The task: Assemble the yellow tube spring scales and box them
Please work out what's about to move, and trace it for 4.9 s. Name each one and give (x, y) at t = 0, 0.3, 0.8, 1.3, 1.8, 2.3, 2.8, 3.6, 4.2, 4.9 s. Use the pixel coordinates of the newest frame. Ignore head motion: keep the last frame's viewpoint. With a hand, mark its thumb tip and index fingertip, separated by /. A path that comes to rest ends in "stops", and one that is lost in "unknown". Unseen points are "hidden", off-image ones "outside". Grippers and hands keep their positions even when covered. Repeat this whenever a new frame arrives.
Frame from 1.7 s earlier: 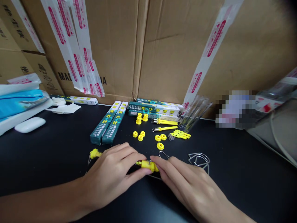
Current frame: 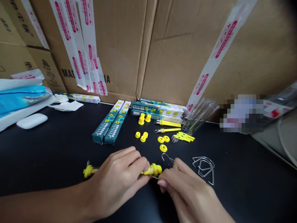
yellow tube spring scale: (123, 170) (124, 170) (125, 172) (125, 173) (125, 171) (122, 170) (123, 170) (122, 170) (126, 162) (123, 166)
U-shaped metal wire handle: (160, 178) (162, 174) (163, 168) (164, 167) (161, 177) (158, 174) (161, 178) (162, 173) (164, 176) (163, 173)
left hand: (148, 169)/(145, 176) (152, 168)/(147, 174) (146, 166)/(152, 173) (148, 169)/(153, 173) (153, 171)/(150, 176) (147, 171)/(146, 174) (149, 175)/(147, 172) (148, 171)/(147, 175) (148, 172)/(148, 168) (150, 176)/(150, 165)
right hand: (168, 176)/(168, 198) (164, 169)/(171, 194) (163, 161)/(170, 186) (163, 161)/(169, 187) (181, 186)/(161, 178) (178, 186)/(161, 176) (183, 163)/(179, 172) (176, 173)/(162, 162) (173, 171)/(157, 164) (171, 169)/(154, 159)

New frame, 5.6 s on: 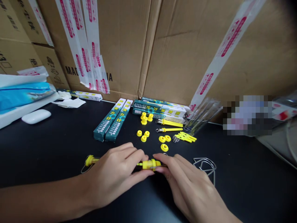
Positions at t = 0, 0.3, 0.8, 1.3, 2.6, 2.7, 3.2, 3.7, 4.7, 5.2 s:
yellow tube spring scale: (123, 163) (124, 163) (125, 165) (124, 168) (123, 169) (124, 170) (125, 164) (121, 162) (122, 168) (122, 169)
U-shaped metal wire handle: (163, 168) (162, 169) (159, 169) (157, 172) (162, 179) (159, 174) (161, 181) (171, 173) (168, 179) (168, 179)
left hand: (149, 169)/(146, 164) (154, 175)/(148, 167) (157, 176)/(150, 166) (157, 178)/(148, 175) (145, 177)/(153, 168) (143, 174)/(152, 166) (151, 170)/(152, 156) (147, 167)/(148, 155) (152, 175)/(145, 165) (152, 177)/(147, 162)
right hand: (165, 166)/(154, 160) (161, 166)/(154, 164) (156, 169)/(153, 167) (159, 172)/(155, 168) (152, 167)/(160, 185) (153, 168)/(157, 181) (163, 161)/(153, 162) (165, 151)/(159, 150) (158, 171)/(157, 163) (158, 165)/(156, 166)

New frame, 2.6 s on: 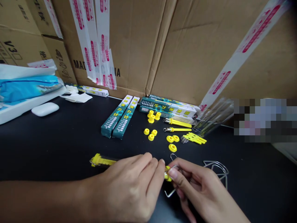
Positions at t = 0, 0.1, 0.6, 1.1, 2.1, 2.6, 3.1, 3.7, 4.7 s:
yellow tube spring scale: (132, 167) (133, 168) (134, 162) (130, 160) (131, 166) (131, 167) (133, 170) (132, 169) (131, 171)
U-shaped metal wire handle: (174, 180) (170, 175) (173, 183) (183, 175) (182, 182) stops
left hand: (156, 177)/(163, 168) (153, 173)/(161, 166) (162, 171)/(162, 156) (158, 166)/(157, 154) (164, 176)/(154, 164) (163, 177)/(156, 161) (166, 183)/(160, 165) (164, 179)/(157, 166) (160, 181)/(154, 176)
right hand: (162, 167)/(169, 186) (163, 168)/(166, 182) (174, 161)/(162, 161) (176, 152)/(168, 150) (169, 172)/(169, 164) (169, 165)/(166, 167) (173, 165)/(180, 191) (166, 172)/(166, 168) (165, 176)/(169, 184)

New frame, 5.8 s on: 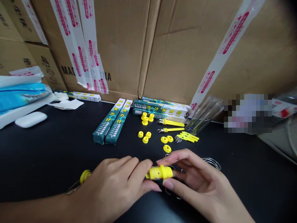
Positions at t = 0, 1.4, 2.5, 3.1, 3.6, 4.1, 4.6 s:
yellow tube spring scale: (127, 175) (128, 174) (126, 180) (123, 181) (122, 174) (121, 172) (122, 175)
U-shaped metal wire handle: (173, 186) (173, 186) (173, 186) (173, 183) (174, 181) (176, 190) (168, 178)
left hand: (159, 185)/(149, 171) (159, 184)/(150, 169) (158, 192)/(149, 181) (154, 194)/(149, 177) (151, 181)/(144, 176) (143, 174)/(146, 176) (143, 180)/(149, 176)
right hand: (164, 178)/(169, 165) (178, 164)/(180, 163) (160, 181)/(158, 176) (159, 184)/(157, 188) (172, 174)/(165, 165) (175, 170)/(173, 181) (177, 174)/(163, 166)

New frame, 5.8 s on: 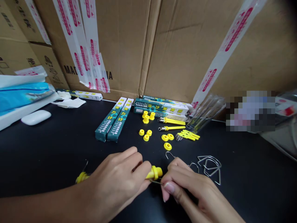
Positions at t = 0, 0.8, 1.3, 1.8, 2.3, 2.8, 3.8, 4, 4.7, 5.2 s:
yellow tube spring scale: (120, 176) (122, 178) (124, 176) (124, 174) (129, 164) (127, 166) (127, 173) (127, 174) (131, 166) (127, 172)
U-shaped metal wire handle: (161, 183) (166, 173) (167, 170) (165, 169) (168, 170) (171, 164) (168, 168) (170, 175) (168, 169) (167, 169)
left hand: (147, 172)/(143, 179) (155, 171)/(149, 180) (159, 173)/(152, 178) (158, 176)/(148, 171) (152, 171)/(153, 167) (155, 171)/(151, 168) (151, 181)/(146, 177) (150, 177)/(149, 179) (155, 185)/(156, 160) (161, 181)/(150, 173)
right hand: (164, 177)/(169, 204) (169, 167)/(168, 192) (171, 163)/(171, 189) (165, 163)/(169, 184) (166, 157)/(171, 177) (167, 164)/(158, 154) (178, 167)/(165, 169) (181, 176)/(162, 168) (168, 174)/(156, 153) (168, 171)/(151, 156)

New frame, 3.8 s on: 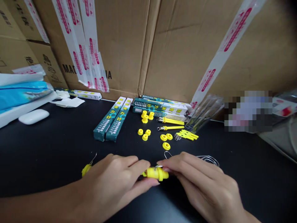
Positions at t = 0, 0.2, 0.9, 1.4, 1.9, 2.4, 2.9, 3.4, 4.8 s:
yellow tube spring scale: (125, 173) (125, 173) (129, 166) (125, 172) (126, 169) (126, 167) (122, 169) (123, 167) (118, 161)
U-shaped metal wire handle: (166, 167) (168, 175) (166, 169) (165, 169) (164, 167) hidden hidden hidden (162, 169)
left hand: (149, 181)/(144, 177) (148, 177)/(147, 179) (153, 184)/(155, 160) (159, 181)/(148, 173) (159, 176)/(150, 170) (163, 187)/(156, 154) (146, 168)/(159, 155) (141, 169)/(159, 158) (136, 166)/(148, 161)
right hand: (176, 167)/(163, 169) (179, 176)/(160, 168) (166, 174)/(154, 153) (167, 170)/(149, 156) (171, 173)/(149, 157) (153, 184)/(148, 168) (156, 173)/(149, 167) (167, 175)/(150, 165) (171, 178)/(150, 155)

